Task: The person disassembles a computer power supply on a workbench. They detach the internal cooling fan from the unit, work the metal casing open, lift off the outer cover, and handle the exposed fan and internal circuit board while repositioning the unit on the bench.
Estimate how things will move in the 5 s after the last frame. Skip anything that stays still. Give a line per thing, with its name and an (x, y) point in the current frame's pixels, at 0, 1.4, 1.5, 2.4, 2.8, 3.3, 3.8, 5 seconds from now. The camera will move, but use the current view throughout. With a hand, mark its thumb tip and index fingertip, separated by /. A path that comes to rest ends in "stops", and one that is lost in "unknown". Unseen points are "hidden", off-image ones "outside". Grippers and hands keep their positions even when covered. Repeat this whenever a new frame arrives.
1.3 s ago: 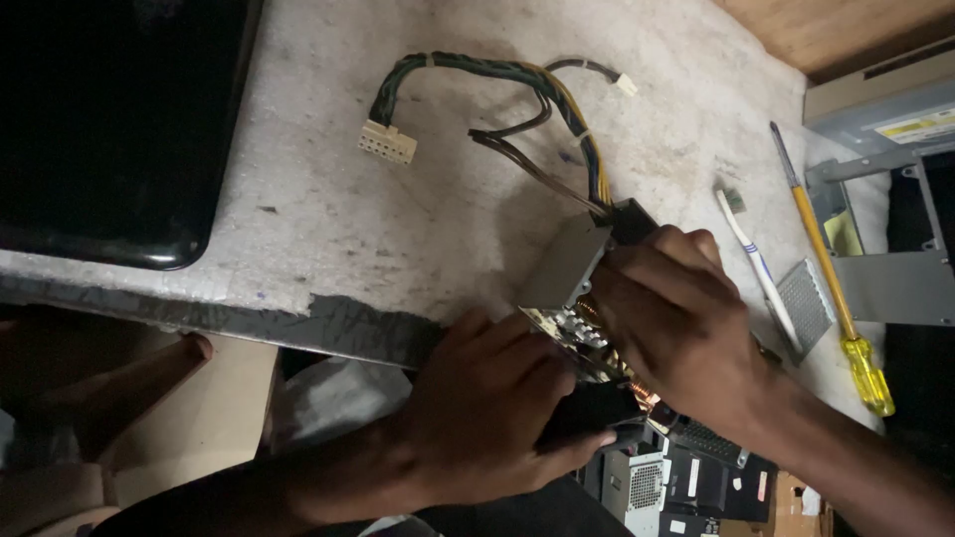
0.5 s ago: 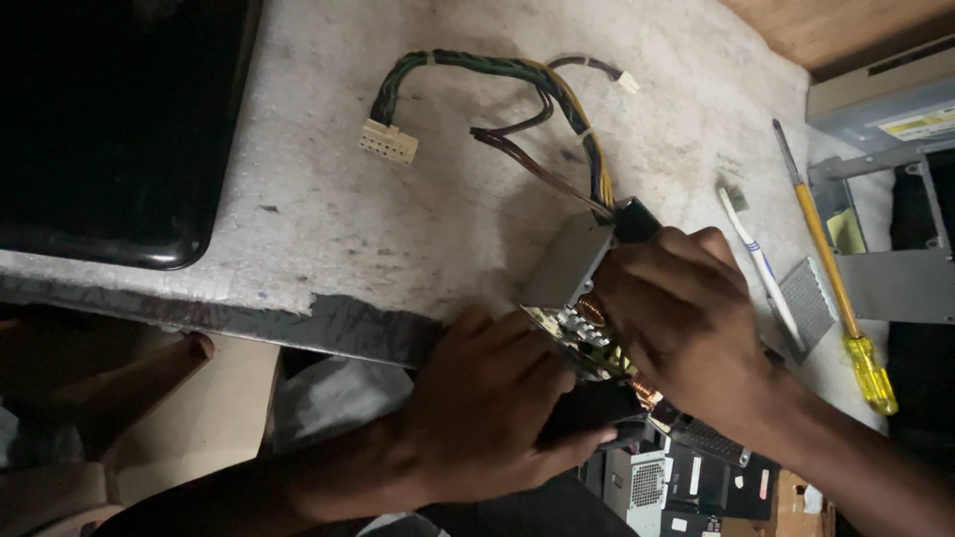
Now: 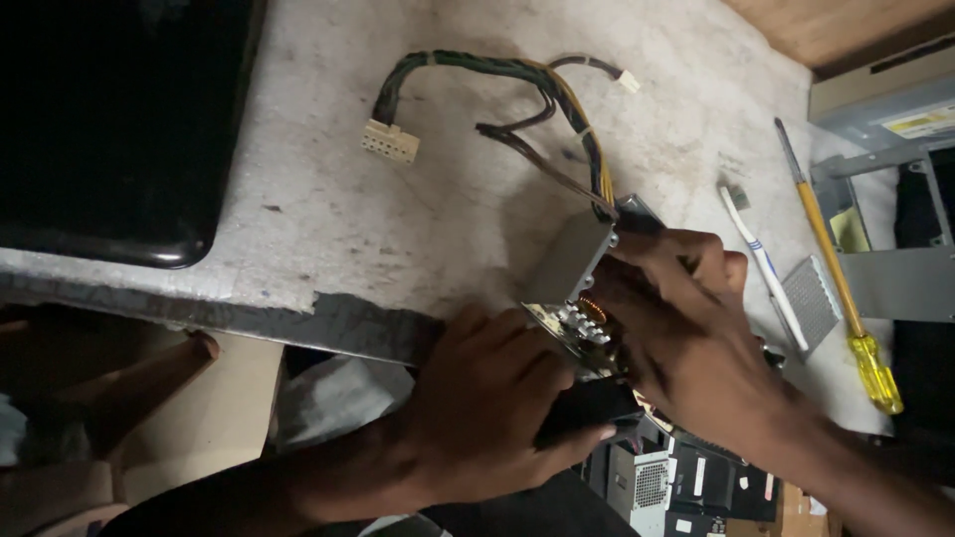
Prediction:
open power supply unit with cables: (612, 321) (734, 317) (734, 317) (734, 317) (734, 317) (734, 317) (690, 365) (690, 368)
black cooling fan: (597, 404) (703, 409) (696, 372) (701, 345) (711, 356) (722, 338) (675, 319) (665, 322)
left hand: (597, 438)/(563, 384) (618, 394)/(605, 354) (608, 348)/(615, 334) (609, 371)/(670, 299) (686, 372)/(704, 290) (695, 350)/(738, 288) (595, 363)/(677, 216) (581, 354)/(677, 237)
right hand: (629, 333)/(588, 289) (653, 474)/(799, 376) (662, 450)/(786, 339) (674, 421)/(763, 302) (780, 378)/(748, 319) (763, 408)/(734, 365) (648, 407)/(709, 299) (642, 405)/(694, 304)

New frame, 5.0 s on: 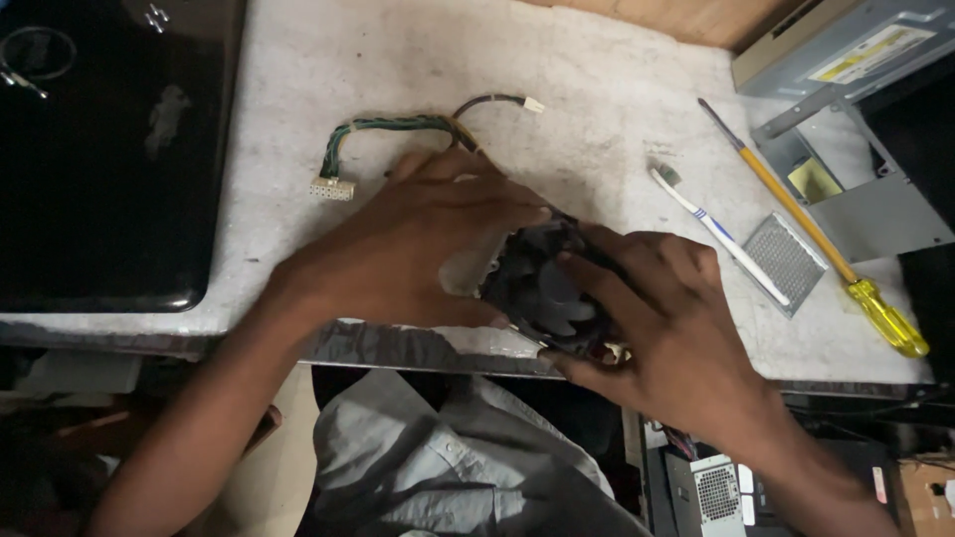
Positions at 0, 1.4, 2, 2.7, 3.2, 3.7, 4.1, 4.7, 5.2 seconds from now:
open power supply unit with cables: (567, 313) (553, 314) (553, 314) (573, 314) (591, 243) (560, 239) (563, 241) (571, 238) (561, 239)
black cooling fan: (555, 283) (626, 275) (558, 280) (562, 271) (550, 222) (545, 222) (544, 226) (554, 219) (560, 224)
left hand: (493, 324)/(539, 211) (623, 208)/(635, 222) (519, 246)/(534, 182) (496, 323)/(536, 207) (520, 297)/(502, 160) (493, 298)/(487, 118) (491, 299)/(509, 185) (497, 299)/(491, 152) (495, 299)/(486, 160)
right hand: (563, 362)/(572, 262) (582, 358)/(677, 311) (564, 362)/(553, 209) (570, 356)/(582, 246) (586, 307)/(565, 161) (575, 293)/(516, 190) (563, 295)/(511, 194) (557, 289)/(548, 155) (562, 291)/(572, 165)

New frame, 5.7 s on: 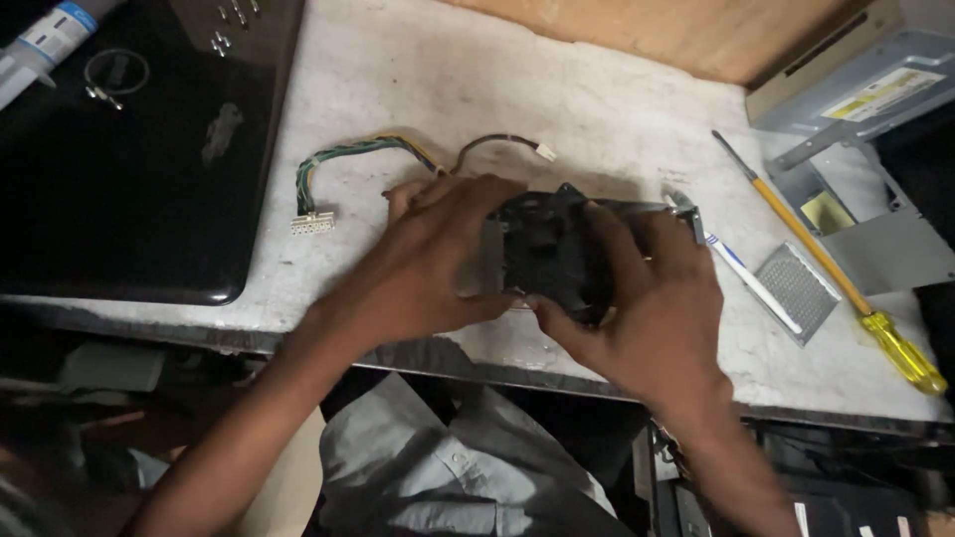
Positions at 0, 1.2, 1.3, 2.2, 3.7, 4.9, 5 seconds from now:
open power supply unit with cables: (589, 254) (606, 268) (604, 264) (590, 262) (588, 257) (611, 283) (620, 293)
black cooling fan: (561, 254) (572, 262) (574, 261) (557, 248) (561, 248) (586, 260) (608, 243)
left hand: (506, 304)/(517, 188) (531, 312)/(550, 244) (526, 344)/(546, 258) (506, 310)/(507, 173) (522, 307)/(525, 207) (531, 318)/(550, 213) (540, 302)/(569, 203)
right hand: (545, 309)/(593, 209) (593, 325)/(591, 234) (588, 325)/(591, 253) (570, 317)/(551, 210) (555, 313)/(542, 198) (613, 320)/(618, 219) (625, 311)/(652, 205)

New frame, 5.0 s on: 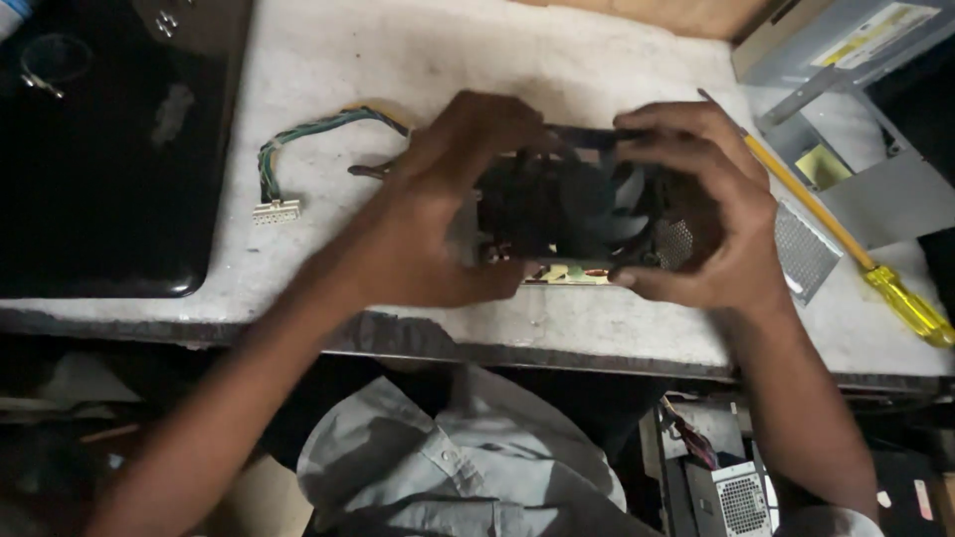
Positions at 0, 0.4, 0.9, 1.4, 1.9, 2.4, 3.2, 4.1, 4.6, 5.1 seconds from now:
open power supply unit with cables: (582, 239) (582, 239) (582, 239) (590, 214) (586, 223) (587, 228) (583, 228) (570, 239) stops
black cooling fan: (582, 197) (574, 196) (610, 199) (551, 224) (543, 219) (545, 215) (542, 212) (543, 215) (600, 189) (544, 207)
left hand: (516, 269)/(534, 153) (515, 240)/(544, 105) (536, 264)/(593, 214) (520, 306)/(538, 139) (494, 291)/(517, 137) (498, 284)/(501, 160) (494, 292)/(484, 156) (474, 257)/(469, 153) (431, 213)/(483, 177) (477, 248)/(493, 168)
right hand: (607, 271)/(627, 150) (592, 295)/(610, 138) (642, 216)/(663, 156) (594, 261)/(598, 266) (577, 295)/(576, 194) (572, 287)/(563, 173) (574, 285)/(564, 174) (572, 287)/(560, 188) (645, 227)/(622, 154) (573, 280)/(570, 182)

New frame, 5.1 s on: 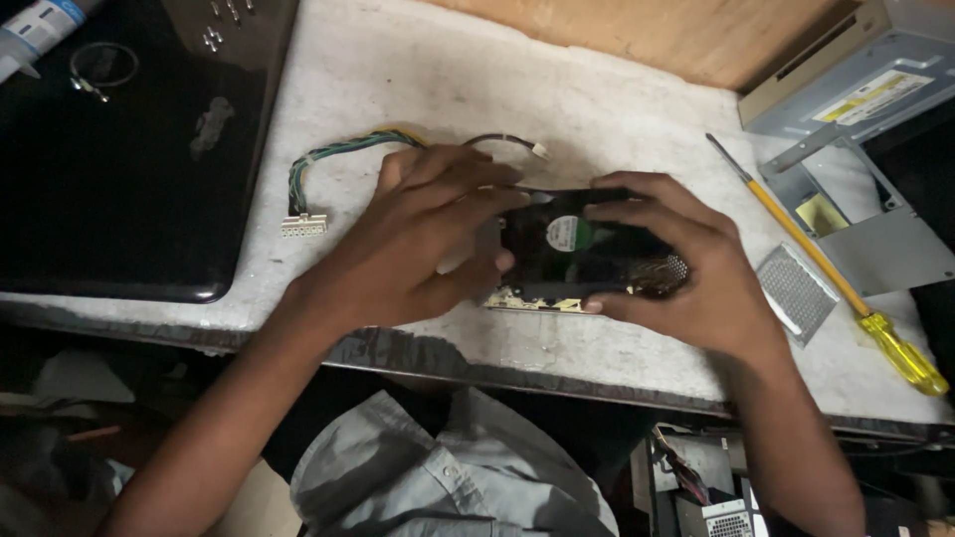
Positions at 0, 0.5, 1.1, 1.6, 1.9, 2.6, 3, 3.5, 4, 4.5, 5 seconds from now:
open power supply unit with cables: (589, 272) (593, 261) (591, 266) (586, 259) (594, 262) (608, 259) (603, 260) (609, 262) (599, 264) (582, 267) (588, 260)
black cooling fan: (567, 239) (567, 243) (560, 244) (557, 239) (557, 239) (562, 241) (563, 240) (565, 242) (597, 245) (600, 243) (556, 241)
left hand: (500, 273)/(521, 199) (506, 312)/(520, 179) (514, 284)/(511, 182) (502, 312)/(522, 157) (501, 310)/(522, 215) (506, 307)/(520, 218) (507, 307)/(535, 207) (516, 308)/(529, 210) (505, 312)/(529, 170) (508, 322)/(525, 182) (503, 332)/(523, 186)
right hand: (590, 310)/(594, 217) (579, 317)/(579, 221) (575, 316)/(558, 230) (581, 314)/(550, 229) (585, 311)/(560, 212) (625, 311)/(617, 180) (603, 312)/(578, 206) (604, 315)/(584, 183) (638, 307)/(613, 204) (644, 294)/(610, 222) (594, 315)/(570, 224)

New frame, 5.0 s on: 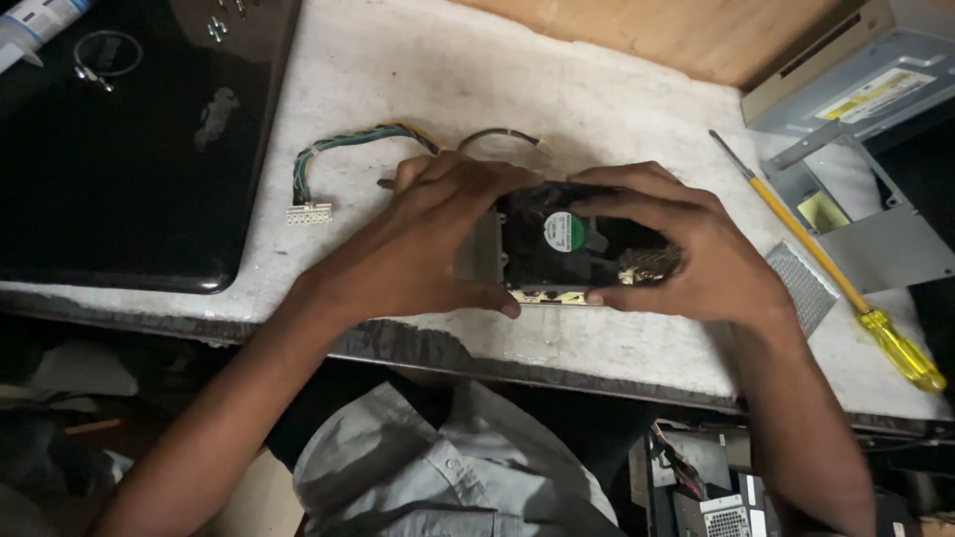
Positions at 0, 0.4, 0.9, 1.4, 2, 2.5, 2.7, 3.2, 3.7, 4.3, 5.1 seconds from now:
open power supply unit with cables: (594, 254) (600, 252) (598, 253) (609, 256) (624, 253) (620, 250) (619, 248) (611, 251) (597, 249) stops
grey metal power supply cover: (855, 216) (855, 216) (855, 216) (855, 216) (883, 206) (730, 217) (726, 218) (693, 282) (630, 262) stops
left hand: (509, 325)/(530, 179) (516, 313)/(529, 189) (522, 296)/(528, 198) (517, 297)/(541, 196) (530, 296)/(544, 197) (525, 296)/(540, 194) (530, 294)/(542, 191) (515, 293)/(531, 188) (496, 265)/(527, 186) (503, 267)/(522, 193) (510, 268)/(523, 180)
right hand: (599, 308)/(577, 217) (610, 303)/(578, 212) (600, 300)/(576, 210) (605, 319)/(606, 182) (949, 220)/outside (773, 160)/(779, 151) (725, 225)/(745, 150) (736, 357)/(745, 200) (653, 341)/(650, 205) (640, 335)/(644, 202) (646, 335)/(647, 200)

